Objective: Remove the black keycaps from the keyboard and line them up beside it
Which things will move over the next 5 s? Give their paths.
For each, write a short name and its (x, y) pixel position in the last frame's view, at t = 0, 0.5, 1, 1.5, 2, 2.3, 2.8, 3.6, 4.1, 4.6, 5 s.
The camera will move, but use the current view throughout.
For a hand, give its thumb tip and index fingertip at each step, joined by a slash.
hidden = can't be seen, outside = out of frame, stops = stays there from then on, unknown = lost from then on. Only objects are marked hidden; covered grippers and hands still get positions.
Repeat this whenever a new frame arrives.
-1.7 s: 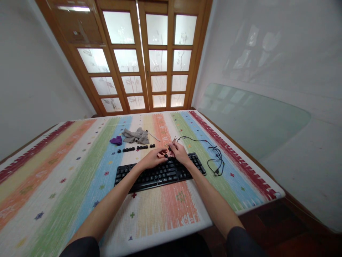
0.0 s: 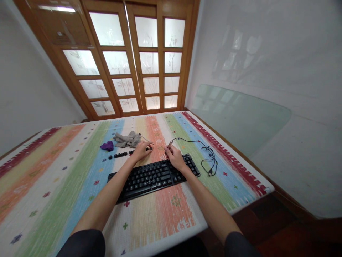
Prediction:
black keycap: hidden hidden hidden hidden hidden hidden hidden (162, 157) (161, 157) (155, 148) (153, 147)
left hand: (150, 151)/(154, 145) (150, 150)/(152, 144) (149, 151)/(152, 144) (157, 159)/(160, 158) (158, 164)/(161, 165) (159, 164)/(160, 165) (159, 163)/(161, 165) (164, 160)/(165, 152) (161, 160)/(163, 159) (154, 150)/(156, 150) (153, 149)/(154, 150)
right hand: (165, 148)/(165, 152) (165, 148)/(165, 153) (167, 148)/(168, 152) (165, 152)/(166, 155) (165, 153)/(167, 156) (163, 157)/(164, 159) (161, 152)/(163, 155) (165, 148)/(164, 150) stops

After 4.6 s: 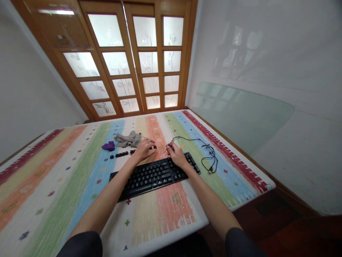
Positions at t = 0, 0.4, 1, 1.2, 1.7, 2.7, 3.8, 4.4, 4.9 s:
wire keycap puller with dark handle: (170, 144) (170, 144) (169, 145) (169, 145) (170, 146) (157, 161) (111, 171) (110, 167) (113, 166)
left hand: (155, 149)/(156, 149) (154, 149)/(155, 149) (152, 150)/(154, 147) (151, 150)/(154, 146) (114, 153)/(115, 149) (109, 173)/(114, 172) (111, 177)/(111, 179) (110, 179)/(114, 177) (110, 180)/(115, 177)
right hand: (167, 147)/(166, 148) (166, 148)/(165, 149) (165, 148)/(164, 150) (166, 149)/(165, 150) (166, 148)/(166, 150) (151, 164)/(152, 162) (104, 177)/(107, 180) (103, 168)/(110, 174) (107, 164)/(112, 171)

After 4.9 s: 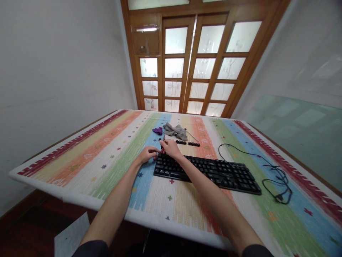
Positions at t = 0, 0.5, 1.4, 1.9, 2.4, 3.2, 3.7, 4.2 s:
wire keycap puller with dark handle: (163, 145) (166, 142) (174, 137) (173, 135) (174, 134) (177, 133) stops
black keycap: hidden (163, 150) (154, 151) (155, 142) (154, 142) (153, 144) (155, 142) (156, 142)
left hand: (158, 155)/(161, 155) (160, 152)/(160, 151) (161, 153)/(161, 153) (159, 143)/(158, 143) (157, 142)/(157, 144) (157, 144)/(157, 142) (159, 144)/(158, 139) (159, 144)/(159, 138)
right hand: (159, 141)/(162, 149) (162, 140)/(163, 145) (171, 137)/(171, 141) (170, 134)/(169, 139) (170, 135)/(170, 141) (173, 133)/(173, 138) stops

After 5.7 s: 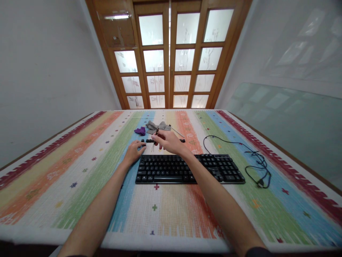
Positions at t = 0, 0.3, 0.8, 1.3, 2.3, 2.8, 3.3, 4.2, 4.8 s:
wire keycap puller with dark handle: (156, 135) (156, 134) (156, 134) (156, 135) (153, 139) (151, 145) (148, 150) (154, 139) (152, 141)
left hand: (145, 147)/(147, 145) (143, 147)/(144, 140) (141, 146)/(140, 139) (142, 146)/(141, 141) (141, 145)/(141, 140) (140, 146)/(141, 143) (146, 152)/(146, 153) (145, 151)/(148, 147) (148, 158)/(148, 152)
right hand: (152, 136)/(154, 142) (151, 137)/(154, 142) (152, 137)/(154, 142) (151, 137)/(154, 143) (148, 143)/(152, 147) (146, 151)/(148, 154) (141, 154)/(146, 156) (150, 136)/(152, 142) (147, 142)/(148, 147)

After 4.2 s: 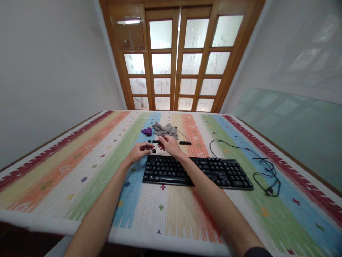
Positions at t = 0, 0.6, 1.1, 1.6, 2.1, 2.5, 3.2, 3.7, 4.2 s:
wire keycap puller with dark handle: (161, 140) (159, 141) (158, 142) (158, 142) (158, 140) (161, 136) (169, 129) (171, 128) (172, 128)
black keycap: (154, 151) (152, 153) (150, 150) (151, 147) (151, 146) (150, 145) (149, 144) (151, 149) (150, 150)
left hand: (152, 152)/(155, 148) (155, 158)/(155, 152) (152, 154)/(151, 150) (155, 149)/(152, 148) (156, 147)/(155, 148) (149, 144)/(153, 143) (152, 144)/(150, 142) (155, 151)/(156, 148) (153, 152)/(153, 151)
right hand: (157, 136)/(159, 143) (155, 143)/(156, 147) (156, 143)/(154, 145) (156, 144)/(153, 144) (156, 142)/(154, 143) (160, 134)/(156, 136) (168, 127)/(163, 129) (169, 126)/(165, 128) (170, 125)/(166, 127)

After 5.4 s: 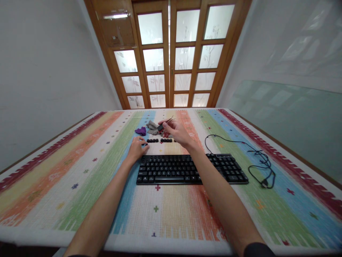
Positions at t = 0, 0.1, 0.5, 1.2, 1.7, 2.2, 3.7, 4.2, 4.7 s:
left hand: (149, 146)/(149, 145) (149, 146)/(149, 146) (148, 146)/(148, 145) (147, 144)/(148, 143) (147, 145)/(147, 143) (144, 145)/(144, 142) (140, 134)/(144, 142) (140, 136)/(140, 138) (138, 139)/(137, 138)

